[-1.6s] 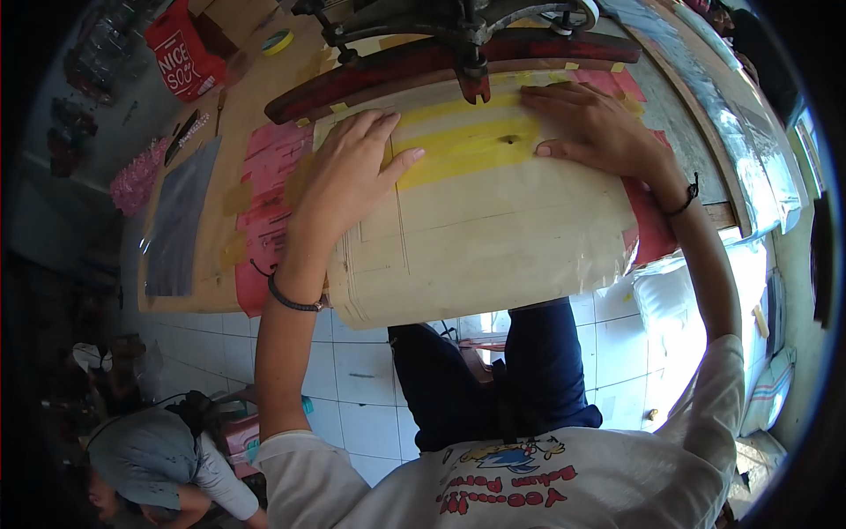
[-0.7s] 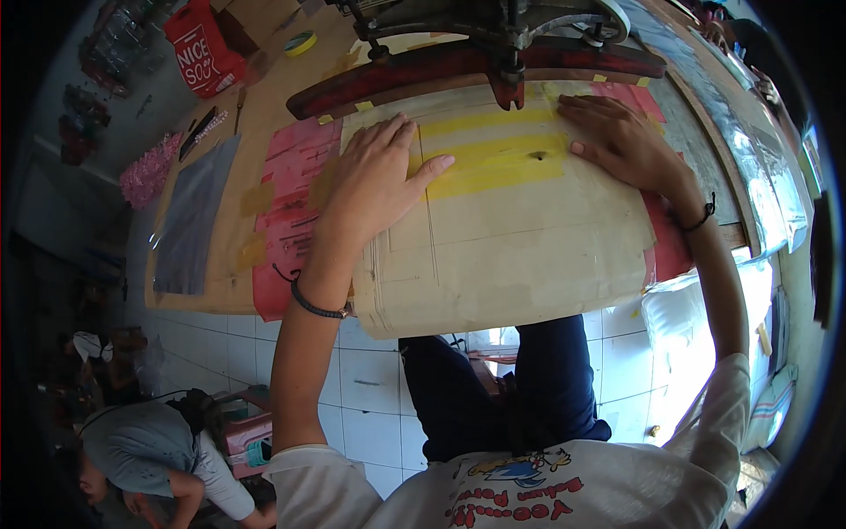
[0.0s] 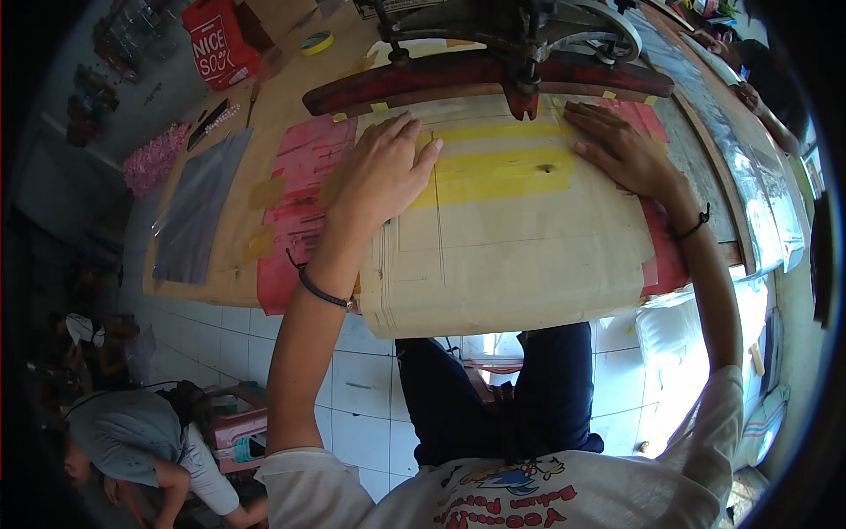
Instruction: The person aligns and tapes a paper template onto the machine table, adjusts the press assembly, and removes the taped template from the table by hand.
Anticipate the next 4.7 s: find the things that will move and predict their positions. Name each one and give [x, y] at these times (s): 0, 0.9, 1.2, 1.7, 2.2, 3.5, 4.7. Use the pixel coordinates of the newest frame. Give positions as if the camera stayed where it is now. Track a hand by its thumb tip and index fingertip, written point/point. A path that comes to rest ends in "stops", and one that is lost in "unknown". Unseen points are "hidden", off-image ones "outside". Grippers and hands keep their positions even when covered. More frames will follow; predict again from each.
left hand: [433, 141]/[409, 117] [414, 141]/[396, 126] [378, 141]/[377, 131] [409, 151]/[397, 129] [413, 154]/[395, 141] [425, 160]/[399, 143] [421, 161]/[397, 142]
right hand: [580, 146]/[573, 112] [597, 149]/[590, 124] [600, 142]/[596, 124] [605, 141]/[596, 127] [603, 156]/[595, 147] [597, 163]/[587, 136] [599, 163]/[589, 137]

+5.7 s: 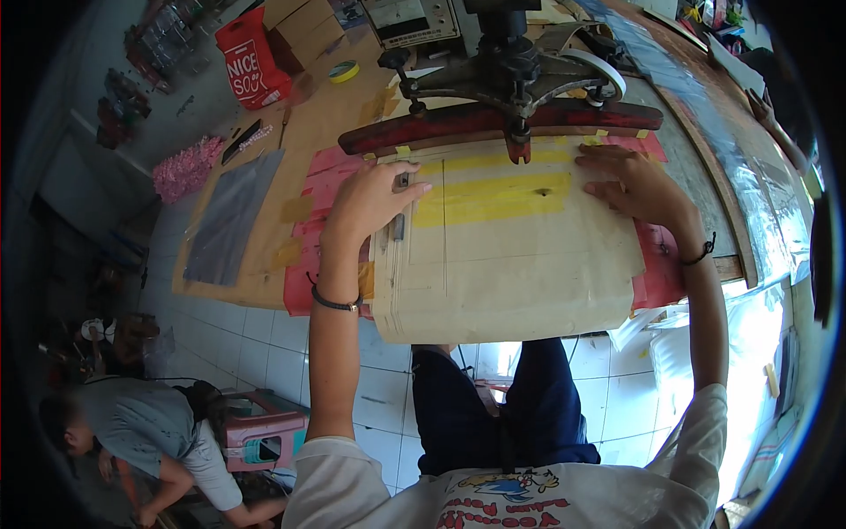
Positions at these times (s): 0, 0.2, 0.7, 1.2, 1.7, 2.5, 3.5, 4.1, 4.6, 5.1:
left hand: [428, 188]/[411, 172] [429, 194]/[414, 175] [425, 215]/[422, 185] [413, 234]/[425, 187] [408, 257]/[431, 193] [407, 264]/[430, 194] [422, 211]/[428, 192] [425, 198]/[418, 166] [427, 215]/[417, 165] [428, 212]/[414, 172]
right hand: [594, 186]/[585, 162] [594, 188]/[585, 166] [592, 189]/[583, 162] [597, 186]/[583, 159] [597, 191]/[585, 161] [597, 187]/[582, 162] [599, 189]/[584, 162] [597, 192]/[584, 165] [590, 193]/[580, 157] [579, 210]/[569, 171]

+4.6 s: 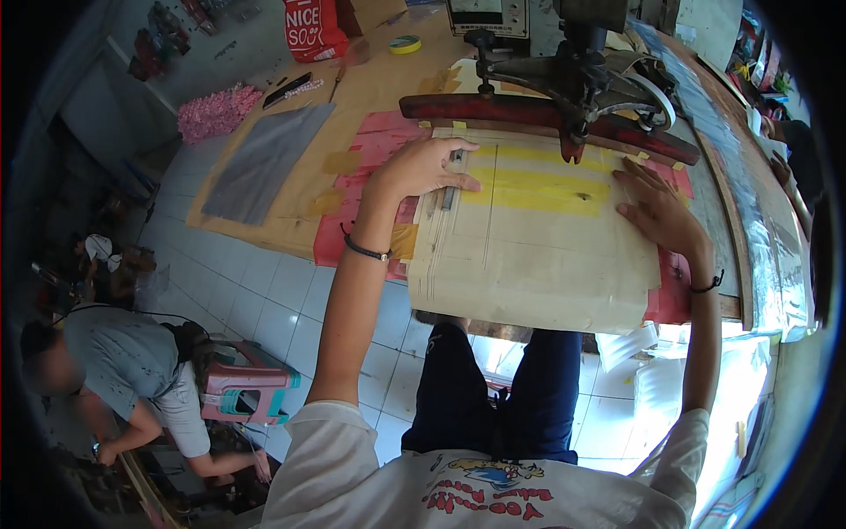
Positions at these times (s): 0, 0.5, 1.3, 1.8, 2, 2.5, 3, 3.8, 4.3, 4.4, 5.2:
clear plastic sheet: [542, 243] [548, 245] [550, 258] [551, 256] [618, 272] [623, 396] [616, 362] [639, 379] [744, 410] [776, 395] [786, 277]
left hand: [476, 193]/[473, 146] [478, 190]/[468, 152] [492, 199]/[480, 166] [490, 186]/[470, 178] [497, 155]/[478, 156] [510, 191]/[490, 186] [510, 183]/[488, 183] stops
right hand: [625, 208]/[622, 174] [613, 220]/[610, 184] [636, 207]/[636, 178] [639, 200]/[645, 199] [716, 228]/[720, 233] [651, 419]/[651, 418] [630, 391]/[634, 390] [637, 407]/[639, 410] [779, 426]/[778, 420] unknown

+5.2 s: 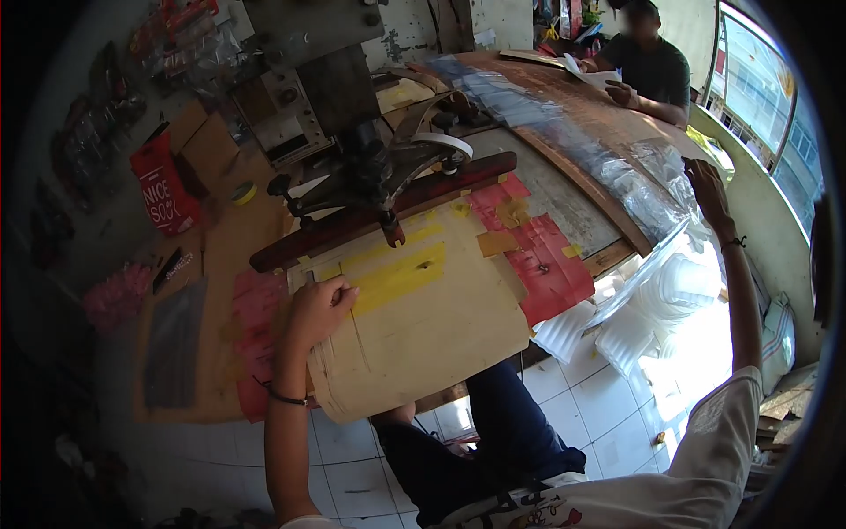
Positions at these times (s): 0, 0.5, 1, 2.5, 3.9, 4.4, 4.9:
clear plastic sheet: [661, 179] [673, 172] [692, 166] [675, 183] hidden hidden hidden
right hand: [689, 174]/[686, 157] [705, 162]/[703, 151] [754, 116]/[752, 107] [669, 193]/[661, 180] [673, 191]/[667, 198] [688, 212]/[676, 203] [523, 324]/[500, 345]

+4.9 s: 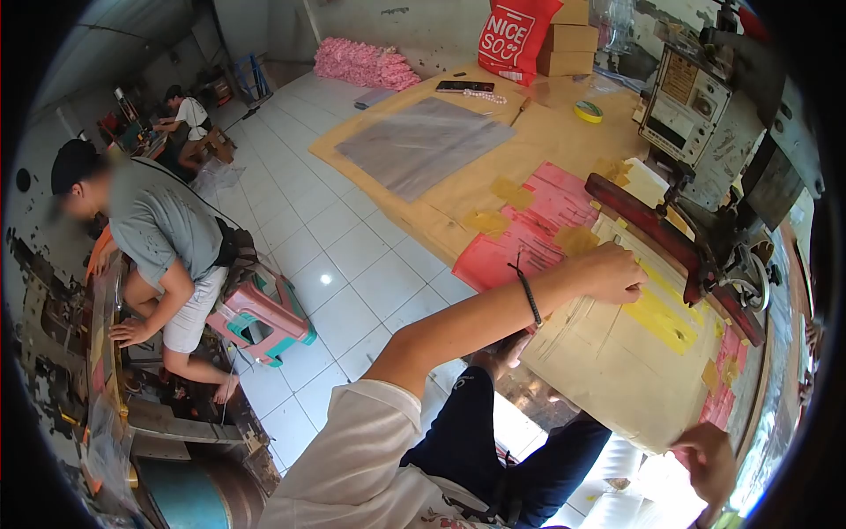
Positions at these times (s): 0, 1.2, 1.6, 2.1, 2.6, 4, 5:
left hand: [636, 294]/[623, 287] [612, 259]/[592, 248] stops
right hand: [689, 449]/[676, 446] [608, 378]/[594, 374] stops

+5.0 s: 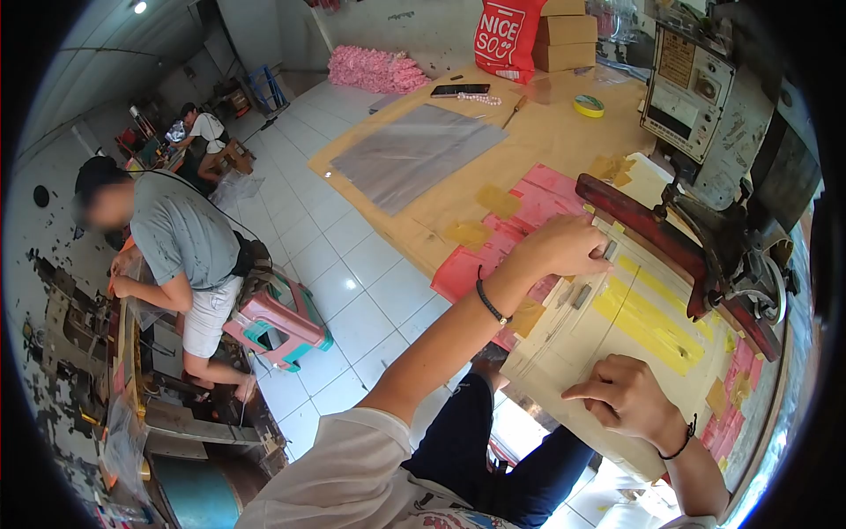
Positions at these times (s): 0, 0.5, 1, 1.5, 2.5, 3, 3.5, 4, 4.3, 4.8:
left hand: [606, 270]/[580, 258] [606, 269]/[580, 258] [605, 269]/[580, 259] [607, 269]/[580, 259] [606, 269]/[579, 259] [607, 269]/[582, 257] [612, 275]/[586, 261] [610, 246]/[586, 240] [497, 130]/[478, 115] [491, 144]/[487, 126]

